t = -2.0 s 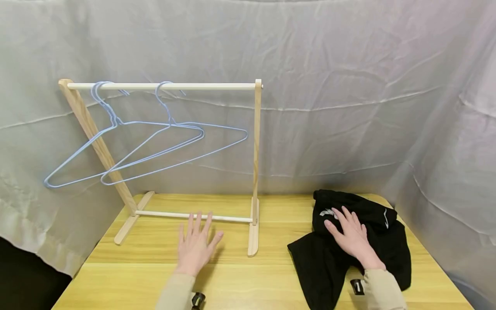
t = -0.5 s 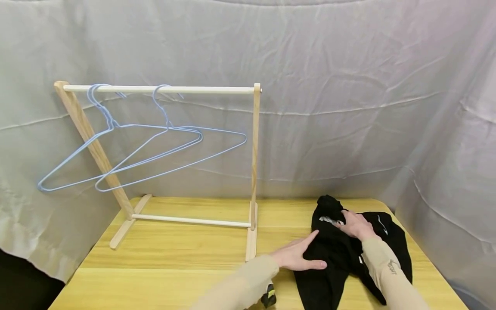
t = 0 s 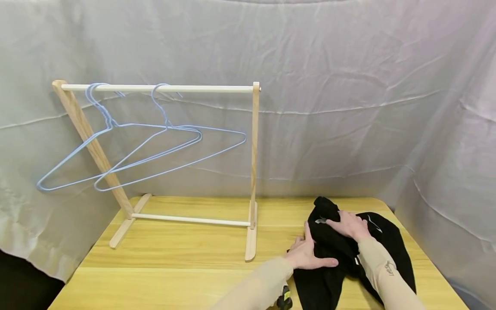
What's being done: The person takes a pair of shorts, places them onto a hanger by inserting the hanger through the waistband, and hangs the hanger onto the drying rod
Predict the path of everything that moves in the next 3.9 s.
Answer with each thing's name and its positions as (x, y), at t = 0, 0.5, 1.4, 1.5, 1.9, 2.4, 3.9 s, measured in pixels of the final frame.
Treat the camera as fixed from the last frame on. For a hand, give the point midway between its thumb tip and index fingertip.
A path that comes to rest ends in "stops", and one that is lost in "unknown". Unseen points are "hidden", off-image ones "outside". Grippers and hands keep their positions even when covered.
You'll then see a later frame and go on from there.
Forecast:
black shorts with white drawstring: (346, 245) (332, 241) (275, 247) (273, 251) (270, 253) (271, 254) hidden
left hand: (323, 239) (314, 232) (253, 203) (248, 219) (240, 233) (237, 237) unknown
right hand: (334, 218) (332, 208) unknown

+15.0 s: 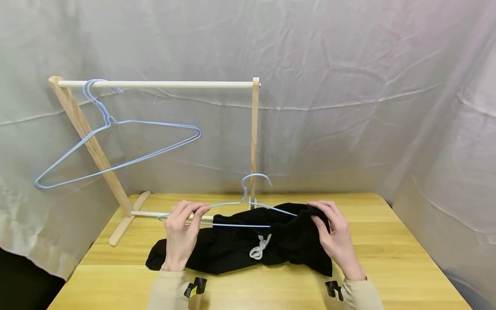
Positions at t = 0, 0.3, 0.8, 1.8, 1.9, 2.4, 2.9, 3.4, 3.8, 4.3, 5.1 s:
light blue wire hanger: (246, 201) (251, 204) (261, 205) (285, 216) (285, 216) (310, 201) (311, 203) stops
left hand: (210, 208) (214, 211) (226, 210) (249, 220) (249, 218) (248, 220) (247, 227) (245, 225) (244, 229) (239, 228) (238, 234)
right hand: (311, 210) (311, 212) (302, 214) (290, 219) (290, 219) (314, 207) stops

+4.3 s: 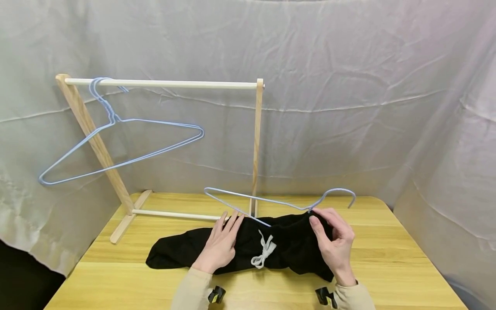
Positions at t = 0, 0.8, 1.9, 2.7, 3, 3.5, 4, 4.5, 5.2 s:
light blue wire hanger: (308, 209) (312, 208) (324, 204) (318, 206) (315, 209) (305, 212) (301, 213) (290, 217) (279, 207)
left hand: (239, 229) (239, 235) (215, 207) (206, 199) (206, 198) (213, 199) (220, 206) (244, 218) (232, 213)
right hand: (313, 213) (318, 213) (329, 209) (323, 211) (319, 213) (311, 216) (306, 216) (295, 218) (307, 215)

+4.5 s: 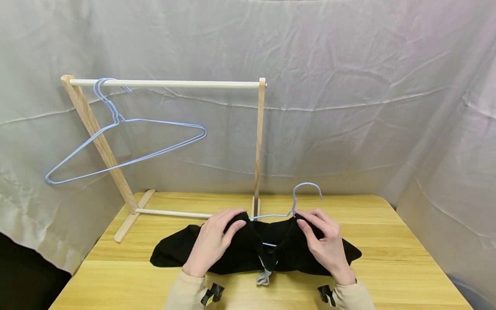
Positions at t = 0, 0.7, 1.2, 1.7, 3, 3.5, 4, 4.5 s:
black shorts with white drawstring: (262, 250) (262, 247) (261, 245) (262, 243) (262, 241) (259, 239) (258, 237) (250, 232)
light blue wire hanger: (292, 215) (281, 206) (275, 200) (265, 193) (269, 192) (267, 189) (261, 185) (253, 178)
left hand: (247, 216) (235, 211) (227, 208) (218, 203) (219, 206) (218, 201) (213, 199) (203, 195)
right hand: (298, 216) (309, 214) (314, 212) (320, 209) (327, 207) (325, 205) (327, 202) (324, 188)

